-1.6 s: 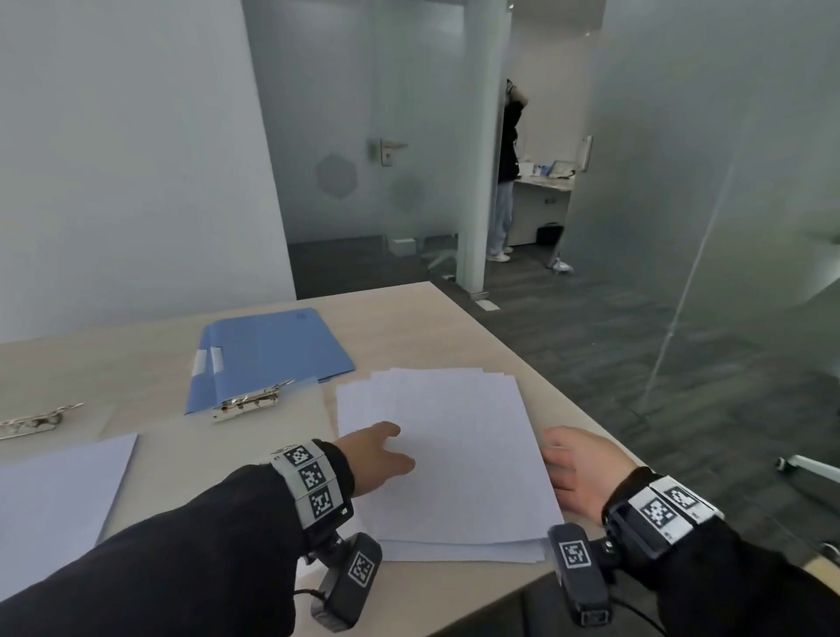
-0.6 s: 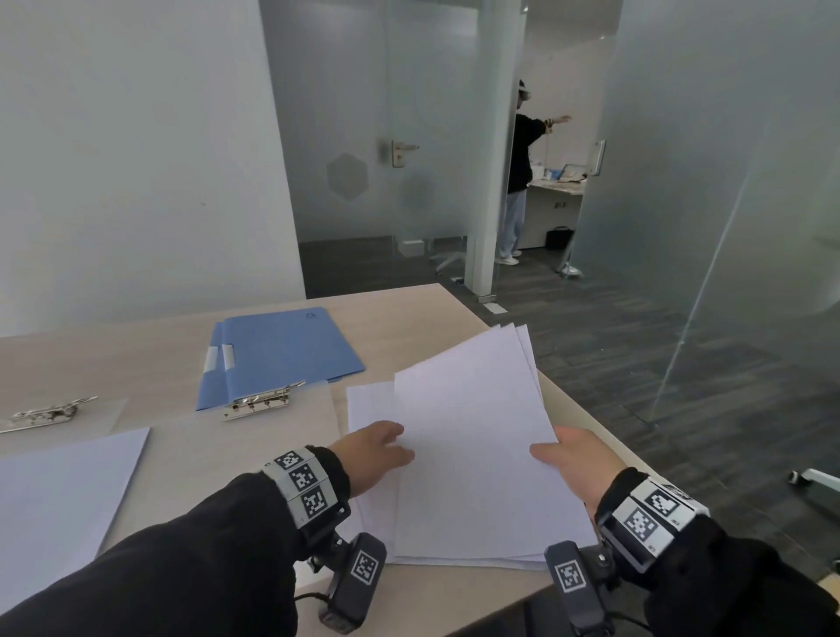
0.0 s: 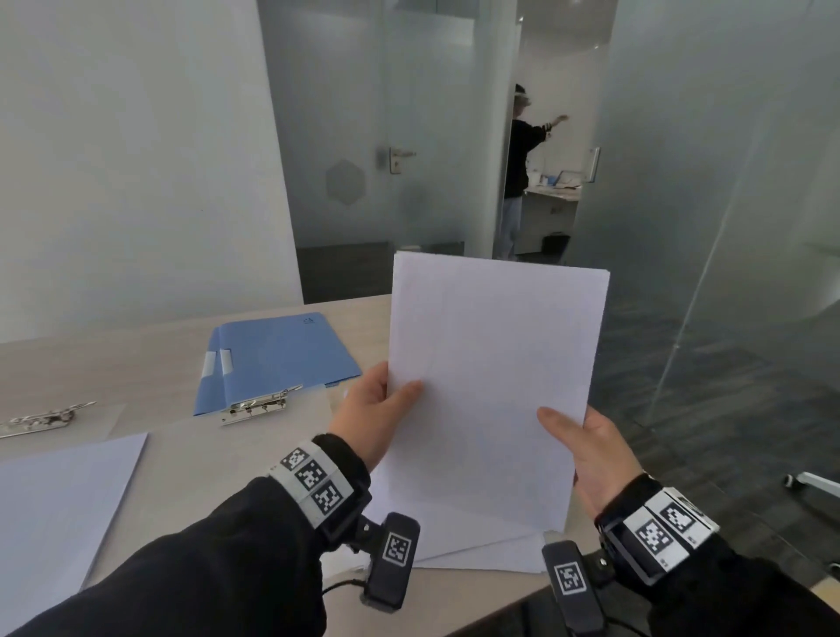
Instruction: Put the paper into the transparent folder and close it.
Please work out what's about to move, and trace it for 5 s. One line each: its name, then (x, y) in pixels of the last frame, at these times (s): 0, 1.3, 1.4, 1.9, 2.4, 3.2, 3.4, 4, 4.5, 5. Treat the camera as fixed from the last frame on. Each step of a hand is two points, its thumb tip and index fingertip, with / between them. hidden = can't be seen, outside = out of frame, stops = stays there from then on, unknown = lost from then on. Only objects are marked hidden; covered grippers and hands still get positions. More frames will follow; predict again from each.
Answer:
stack of white paper: (488, 401) (263, 503) (266, 499) (259, 502) (259, 502) (259, 502) (259, 502) (259, 502) (259, 488) (262, 415)
transparent folder with metal clips: (147, 479) (147, 479) (147, 479) (147, 479) (147, 479) (147, 479) (147, 479) (147, 479) (133, 539) (132, 462)
left hand: (420, 378)/(424, 367) (184, 496)/(177, 497) (184, 489)/(179, 495) (149, 483)/(156, 489) (136, 489)/(149, 488) (141, 496)/(151, 488) (140, 497)/(150, 489) (141, 498)/(148, 496) (139, 502)/(148, 500) (75, 494)/(106, 486)
right hand: (539, 411)/(531, 398) (331, 478)/(315, 472) (331, 471)/(316, 466) (322, 402)/(325, 403) (287, 375)/(294, 374) (240, 423)/(218, 401) (235, 427)/(215, 401) (349, 416)/(341, 416) (328, 452)/(314, 466) (331, 440)/(306, 423)

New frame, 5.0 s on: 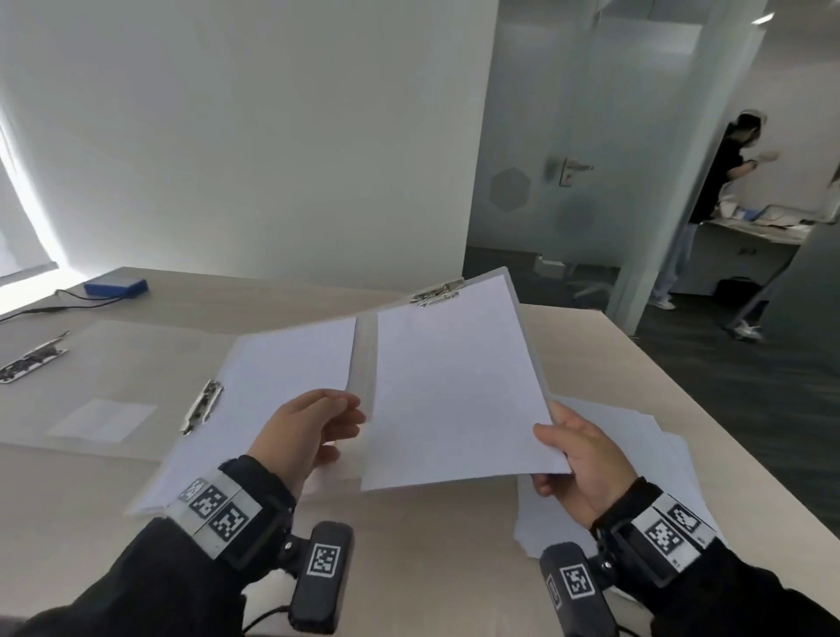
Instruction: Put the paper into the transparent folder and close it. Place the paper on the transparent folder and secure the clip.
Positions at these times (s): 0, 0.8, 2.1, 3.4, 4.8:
stack of white paper: (457, 387) (497, 406) hidden hidden hidden
stack of white paper: (630, 447) (630, 447) (630, 447) (661, 513) (668, 484)
transparent folder with metal clips: (357, 394) (461, 346) (448, 339) stops
left hand: (339, 405)/(357, 406) (368, 405)/(390, 348) (441, 383)/(447, 381) (588, 503)/(560, 454) (579, 463)/(557, 437)
right hand: (531, 429)/(510, 407) (534, 411)/(521, 390) (710, 463)/(691, 459) (727, 512)/(725, 536) (736, 515)/(720, 506)

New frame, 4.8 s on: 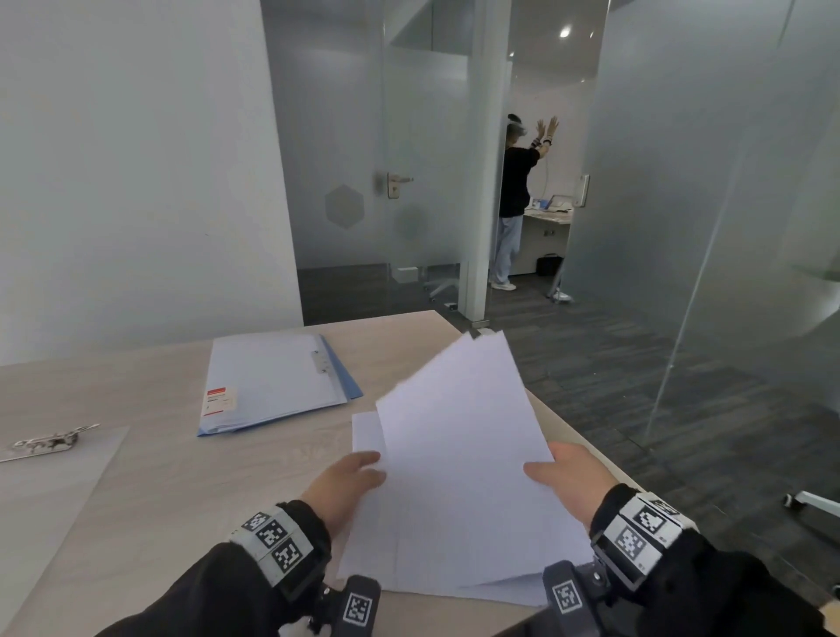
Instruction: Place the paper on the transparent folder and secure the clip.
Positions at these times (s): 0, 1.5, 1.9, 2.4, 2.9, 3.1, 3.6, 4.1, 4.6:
stack of white paper: (466, 466) (253, 415) (164, 422) (3, 552) outside outside outside outside outside
transparent folder with metal clips: (46, 499) outside (26, 600) (89, 571) stops
left hand: (394, 473)/(383, 451) outside outside/(17, 611) outside outside outside outside outside outside
right hand: (528, 469)/(516, 466) (302, 453)/(290, 446) (200, 467)/(186, 461) (36, 581)/(38, 573) outside outside outside outside outside

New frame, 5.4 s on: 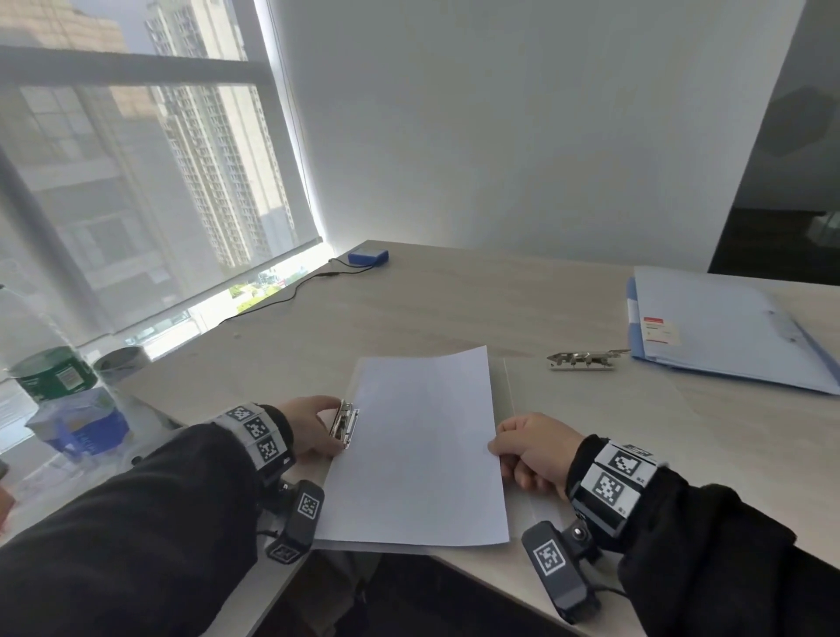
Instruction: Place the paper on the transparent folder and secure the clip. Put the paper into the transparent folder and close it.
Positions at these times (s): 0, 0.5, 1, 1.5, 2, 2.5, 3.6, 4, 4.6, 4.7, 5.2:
stack of white paper: (417, 447) (441, 421) stops
left hand: (339, 449)/(339, 405) (527, 417)/(538, 416) outside outside outside outside outside outside outside outside outside
right hand: (489, 447)/(498, 456) (642, 433)/(625, 439) outside outside outside outside outside outside outside outside outside

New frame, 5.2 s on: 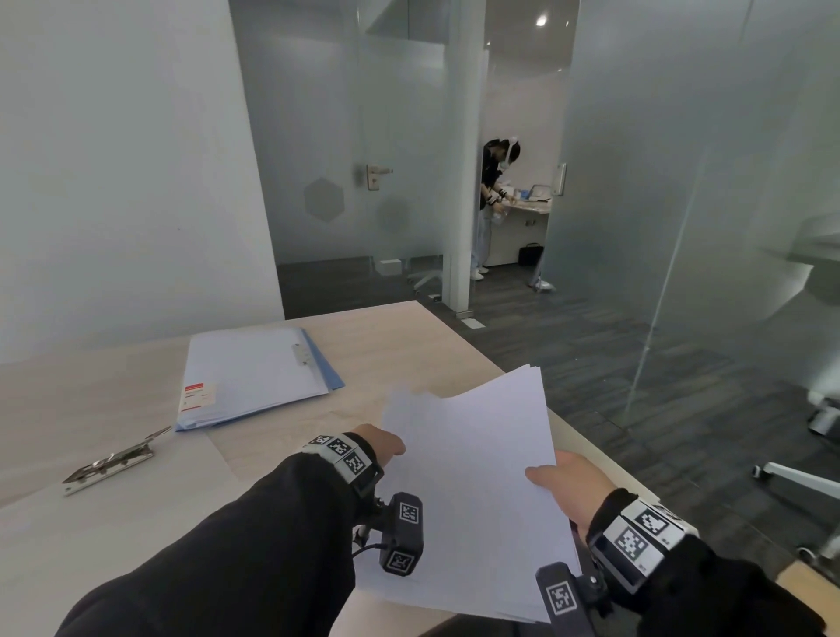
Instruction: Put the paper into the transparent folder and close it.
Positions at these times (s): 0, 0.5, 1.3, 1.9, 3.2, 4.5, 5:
stack of white paper: (470, 493) (469, 477) (460, 409) (222, 523) outside outside outside
left hand: (397, 441)/(384, 441) (410, 440)/(405, 423) (399, 410)/(402, 398) (143, 525)/(155, 515) outside outside outside
right hand: (531, 473)/(519, 473) (524, 464)/(516, 456) (502, 428)/(494, 416) (302, 487)/(284, 488) (201, 541)/(198, 544) (185, 513)/(207, 526) (199, 506)/(208, 519)

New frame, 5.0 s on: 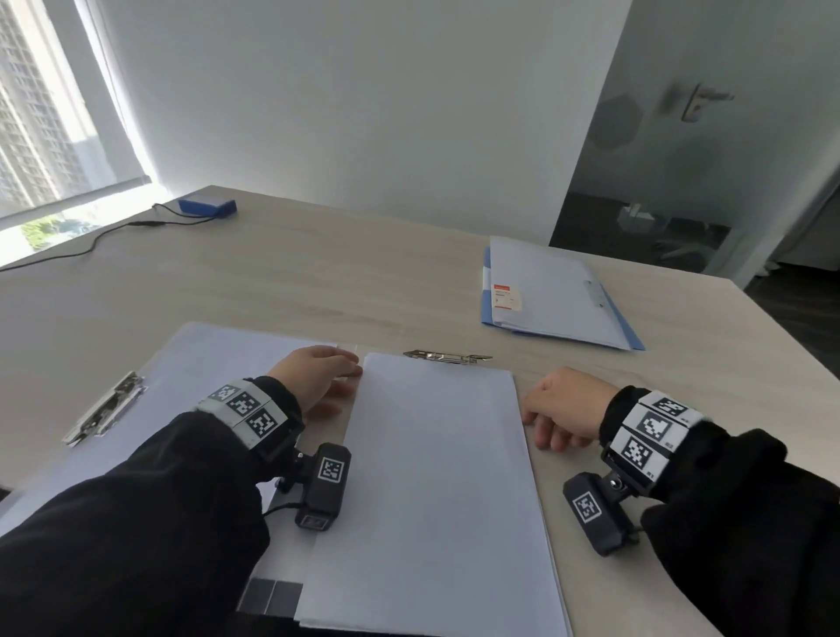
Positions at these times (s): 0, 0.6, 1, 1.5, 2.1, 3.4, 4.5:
stack of white paper: (184, 387) (184, 387) (184, 387) (184, 387) (184, 387) (184, 387) (197, 420)
transparent folder with metal clips: (315, 440) (315, 440) (315, 440) (315, 440) (315, 440) (315, 440) (339, 460)
right hand: (528, 409)/(527, 424) (528, 391)/(526, 398) (558, 445)/(545, 452) (563, 453)/(544, 466) (513, 341)/(509, 345) (425, 378)/(414, 358) (529, 472)/(505, 474)

